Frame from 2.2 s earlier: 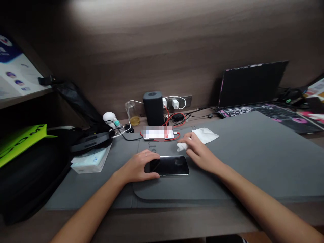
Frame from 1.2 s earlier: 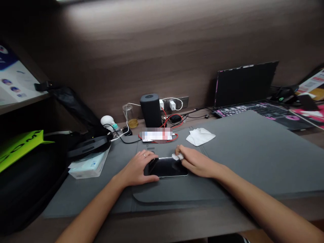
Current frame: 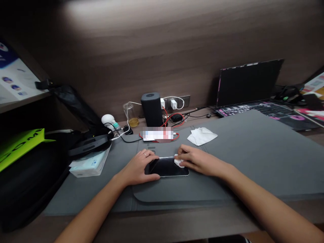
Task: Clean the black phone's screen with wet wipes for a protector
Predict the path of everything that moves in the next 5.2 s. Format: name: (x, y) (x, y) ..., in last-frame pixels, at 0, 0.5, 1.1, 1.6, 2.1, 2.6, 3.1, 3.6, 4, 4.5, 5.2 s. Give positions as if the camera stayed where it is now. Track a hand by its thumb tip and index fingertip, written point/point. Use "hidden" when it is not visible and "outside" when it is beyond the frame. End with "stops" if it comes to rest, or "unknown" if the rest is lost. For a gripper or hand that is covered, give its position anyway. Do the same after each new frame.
small crumpled white wet wipe: (179, 162) (180, 164) (178, 161) (177, 164) (174, 168) (177, 159) (168, 165) (172, 160) (164, 169) (165, 163) (160, 166)
right hand: (180, 164)/(175, 164) (180, 171)/(176, 166) (179, 166)/(175, 166) (177, 167)/(175, 166) (176, 168)/(174, 167) (174, 166)/(172, 165) (172, 167)/(170, 167) (172, 165)/(171, 165) (169, 169)/(166, 169) (169, 167)/(162, 164) (168, 175)/(155, 169)

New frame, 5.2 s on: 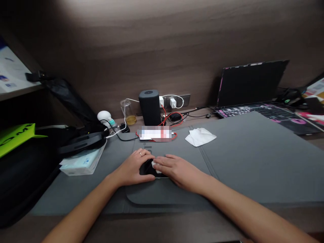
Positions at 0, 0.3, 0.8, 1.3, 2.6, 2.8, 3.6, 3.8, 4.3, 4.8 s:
small crumpled white wet wipe: (156, 167) (154, 165) (156, 164) (158, 166) (158, 164) (157, 165) (145, 164) (151, 162) (174, 162) (150, 162)
left hand: (155, 177)/(157, 160) (155, 177)/(157, 159) (154, 178)/(156, 159) (150, 178)/(152, 159) (150, 178)/(153, 160) (151, 178)/(152, 160) stops
right hand: (164, 176)/(150, 169) (162, 178)/(150, 168) (164, 178)/(151, 168) (164, 178)/(153, 166) (165, 169)/(154, 166) (160, 167)/(153, 167) (148, 166)/(147, 166) (153, 166)/(153, 166) (176, 162)/(176, 165) (153, 165)/(151, 165)

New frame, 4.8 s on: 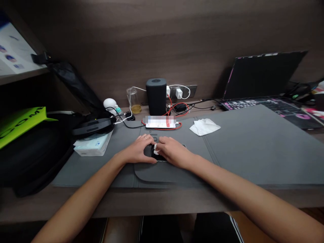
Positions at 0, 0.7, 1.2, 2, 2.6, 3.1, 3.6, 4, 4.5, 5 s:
small crumpled white wet wipe: (156, 148) (177, 145) (160, 145) (170, 155) (160, 145) (181, 151) (183, 153) (178, 150) (176, 152) (170, 153)
right hand: (159, 151)/(157, 151) (179, 146)/(178, 149) (162, 147)/(161, 148) (172, 156)/(171, 157) (162, 147)/(161, 148) (182, 151)/(182, 154) (185, 153)/(183, 156) (180, 150)/(178, 153) (176, 151)/(175, 154) (170, 155)/(169, 157)

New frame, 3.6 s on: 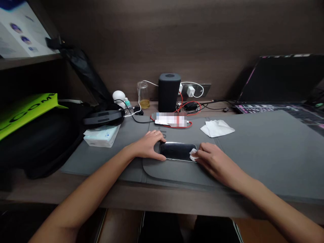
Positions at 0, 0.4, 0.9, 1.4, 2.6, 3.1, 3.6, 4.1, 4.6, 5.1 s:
small crumpled white wet wipe: (193, 155) (188, 151) (186, 153) (180, 152) (166, 151) (197, 134) (203, 144) stops
right hand: (195, 154)/(192, 157) (190, 151)/(187, 153) (186, 151)/(184, 155) (179, 155)/(178, 157) (164, 154)/(162, 155) (198, 138)/(193, 139) (199, 146)/(191, 145) (196, 165)/(187, 143) (194, 165)/(187, 147) (195, 164)/(188, 147)

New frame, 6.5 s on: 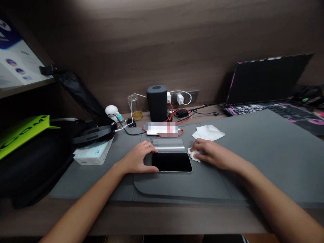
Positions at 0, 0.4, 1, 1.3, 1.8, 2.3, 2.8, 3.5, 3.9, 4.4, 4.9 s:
small crumpled white wet wipe: (193, 155) (187, 156) (193, 167) (195, 172) (184, 159) (185, 171) (183, 168) (181, 163) stops
right hand: (192, 154)/(191, 154) (188, 155)/(186, 158) (187, 161)/(190, 165) (187, 167)/(190, 170) (184, 160)/(184, 162) (182, 168)/(181, 168) (181, 167)/(180, 167) (179, 164)/(177, 163) (178, 166)/(174, 165) (178, 165)/(174, 162) (178, 163)/(173, 160)

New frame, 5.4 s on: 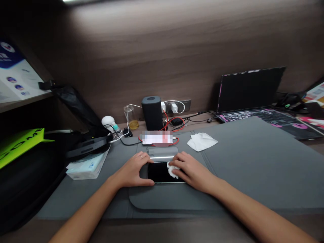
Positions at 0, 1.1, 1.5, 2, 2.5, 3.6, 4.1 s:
small crumpled white wet wipe: (172, 169) (172, 168) (170, 171) (169, 171) (169, 172) (166, 178) (164, 179)
right hand: (172, 171)/(168, 168) (172, 169)/(167, 167) (171, 172)/(166, 170) (169, 172)/(165, 170) (169, 173)/(165, 171) (168, 177)/(163, 174) (168, 177)/(160, 177)

